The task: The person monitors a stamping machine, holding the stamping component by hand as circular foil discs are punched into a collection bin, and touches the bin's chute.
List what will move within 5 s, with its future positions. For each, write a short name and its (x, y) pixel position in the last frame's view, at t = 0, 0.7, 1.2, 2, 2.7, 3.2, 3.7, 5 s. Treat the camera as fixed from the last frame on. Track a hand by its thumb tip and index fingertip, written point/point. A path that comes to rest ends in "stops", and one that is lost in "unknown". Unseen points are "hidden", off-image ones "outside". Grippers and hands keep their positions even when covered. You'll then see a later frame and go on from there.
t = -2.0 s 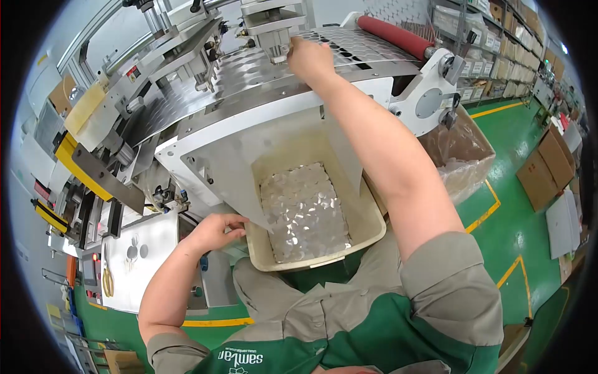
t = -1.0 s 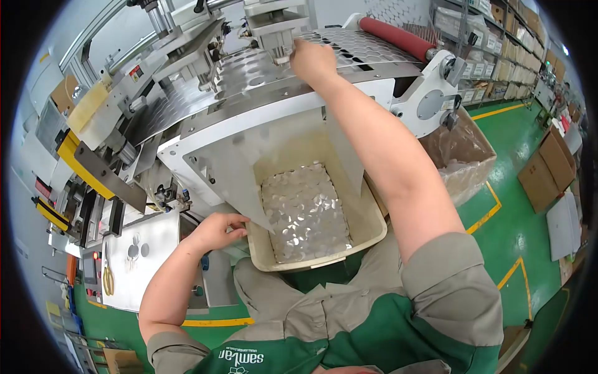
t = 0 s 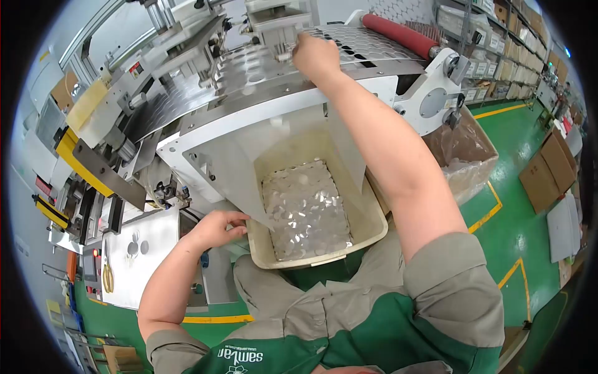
right hand: (301, 51)/(301, 50) (302, 56)/(301, 56) (302, 59)/(301, 57) (301, 53)/(300, 50) (297, 56)/(303, 52) (302, 60)/(303, 62) (299, 59)/(302, 56) (299, 50)/(302, 47)

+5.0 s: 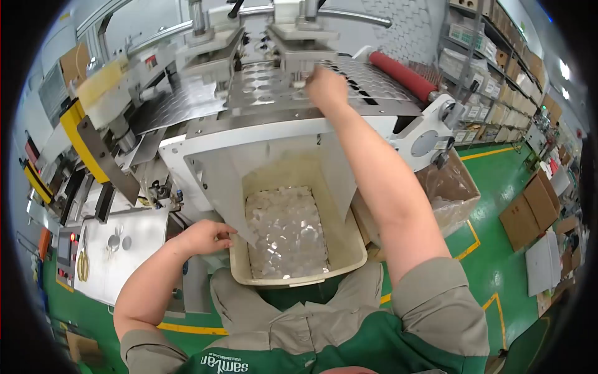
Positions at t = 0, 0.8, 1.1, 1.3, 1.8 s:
left hand: (231, 247)/(235, 232) (229, 247)/(235, 233) (229, 247)/(236, 232) (229, 248)/(236, 233) (213, 229)/(215, 213)

